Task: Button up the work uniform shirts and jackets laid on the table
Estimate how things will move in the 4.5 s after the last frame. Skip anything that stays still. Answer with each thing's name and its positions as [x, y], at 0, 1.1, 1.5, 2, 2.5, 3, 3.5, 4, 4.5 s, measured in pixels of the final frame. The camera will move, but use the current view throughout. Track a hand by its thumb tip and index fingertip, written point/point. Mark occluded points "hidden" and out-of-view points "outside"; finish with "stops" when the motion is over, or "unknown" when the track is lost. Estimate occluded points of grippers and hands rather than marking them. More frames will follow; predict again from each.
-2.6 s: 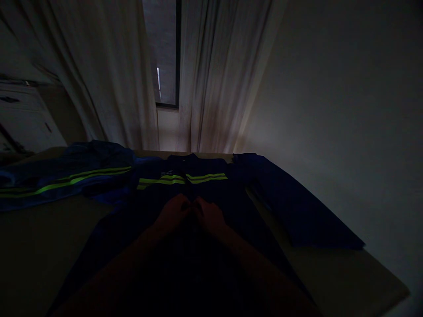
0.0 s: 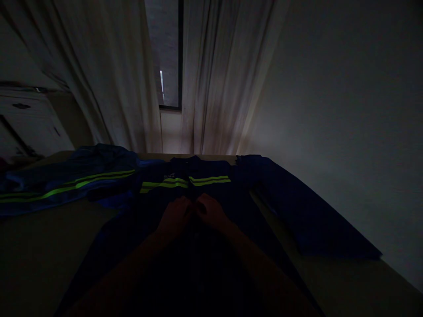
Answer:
left hand: [191, 210]/[191, 210] [191, 211]/[190, 211] [190, 209]/[196, 204] [192, 219]/[192, 221] [192, 234]/[195, 237] [191, 233]/[198, 227] [189, 234]/[197, 234] [188, 236]/[192, 238] [189, 235]/[193, 237]
right hand: [196, 209]/[195, 207] [192, 207]/[193, 207] [197, 208]/[199, 208] [206, 233]/[204, 226] [200, 235]/[199, 233] [202, 228]/[199, 236] [198, 234]/[196, 232] [200, 237]/[198, 235] [200, 234]/[199, 236]

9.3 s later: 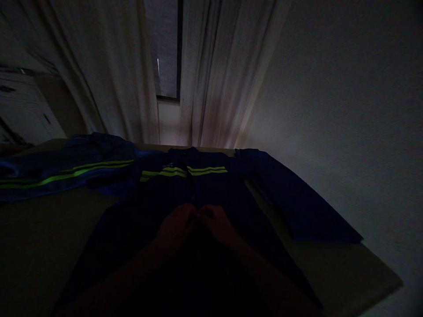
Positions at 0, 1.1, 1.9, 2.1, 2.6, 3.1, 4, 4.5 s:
left hand: [192, 219]/[194, 218] [194, 253]/[197, 251] [191, 256]/[198, 249] [193, 255]/[199, 247] [194, 259]/[201, 253] [193, 255]/[196, 256] [193, 256]/[200, 253] unknown
right hand: [196, 215]/[195, 218] [209, 250]/[206, 246] [209, 251]/[211, 260] [207, 256]/[207, 256] [209, 257]/[210, 255] [205, 261]/[205, 255] [210, 259]/[208, 257] [207, 259]/[204, 259]

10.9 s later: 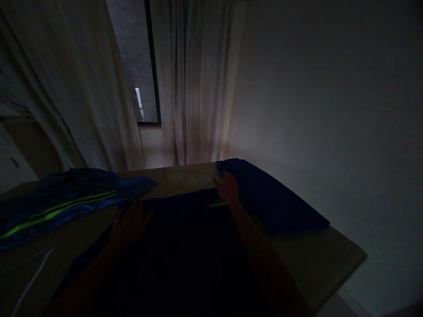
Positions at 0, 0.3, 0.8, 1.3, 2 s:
navy work shirt with neon chest stripes: [182, 253] [181, 254] [180, 245] [177, 243] [180, 251]
left hand: [146, 220]/[148, 211] [148, 217]/[147, 207] [215, 214]/[214, 203] [222, 218]/[217, 219] [209, 217]/[208, 205]
right hand: [214, 179]/[222, 173] [246, 196]/[249, 191] [225, 216]/[216, 209] [218, 205]/[212, 203] [217, 212]/[219, 200]

